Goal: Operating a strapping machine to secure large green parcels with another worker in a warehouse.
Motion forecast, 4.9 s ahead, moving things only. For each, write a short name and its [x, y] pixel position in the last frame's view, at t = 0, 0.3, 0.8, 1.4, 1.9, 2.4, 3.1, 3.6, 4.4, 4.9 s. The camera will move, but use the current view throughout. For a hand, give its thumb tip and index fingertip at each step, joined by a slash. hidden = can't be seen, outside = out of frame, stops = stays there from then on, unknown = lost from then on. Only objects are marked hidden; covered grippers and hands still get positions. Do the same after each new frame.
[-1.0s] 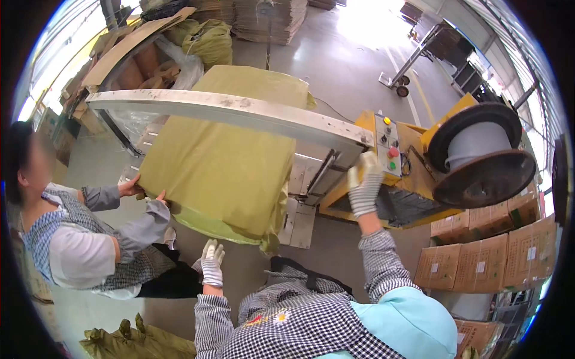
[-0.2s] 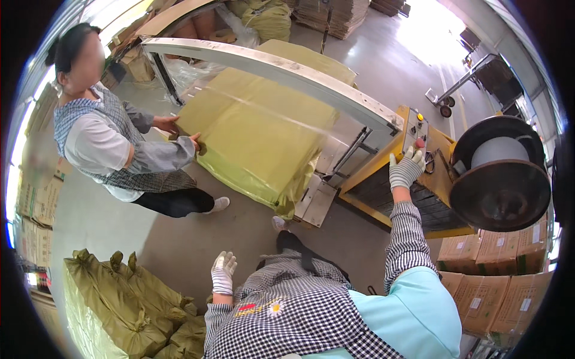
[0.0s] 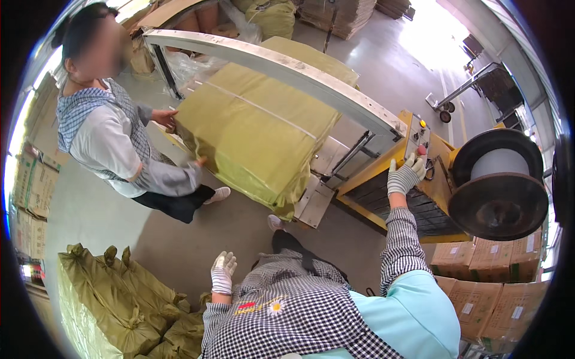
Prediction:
large green woven-wrapped parcel: [265, 124] [265, 124] [265, 124] [265, 124] [265, 124] [222, 132] [186, 145] [195, 146] [79, 241] hidden
left hand: [221, 257]/[225, 253] [220, 243]/[224, 241] [231, 256]/[232, 257] [256, 288]/[258, 290] [228, 276]/[229, 278] [208, 307]/[212, 305] [259, 236]/[248, 234] [240, 207]/[231, 211] [149, 333]/[150, 331] [107, 346]/[104, 341]
right hand: [396, 161]/[414, 154] [362, 162]/[380, 151] [311, 135]/[318, 131] [281, 130]/[288, 127] [302, 130]/[312, 131] [248, 156]/[252, 158] [301, 166]/[303, 159] [269, 110]/[275, 107] [161, 187]/[163, 182] [76, 220]/[75, 222]

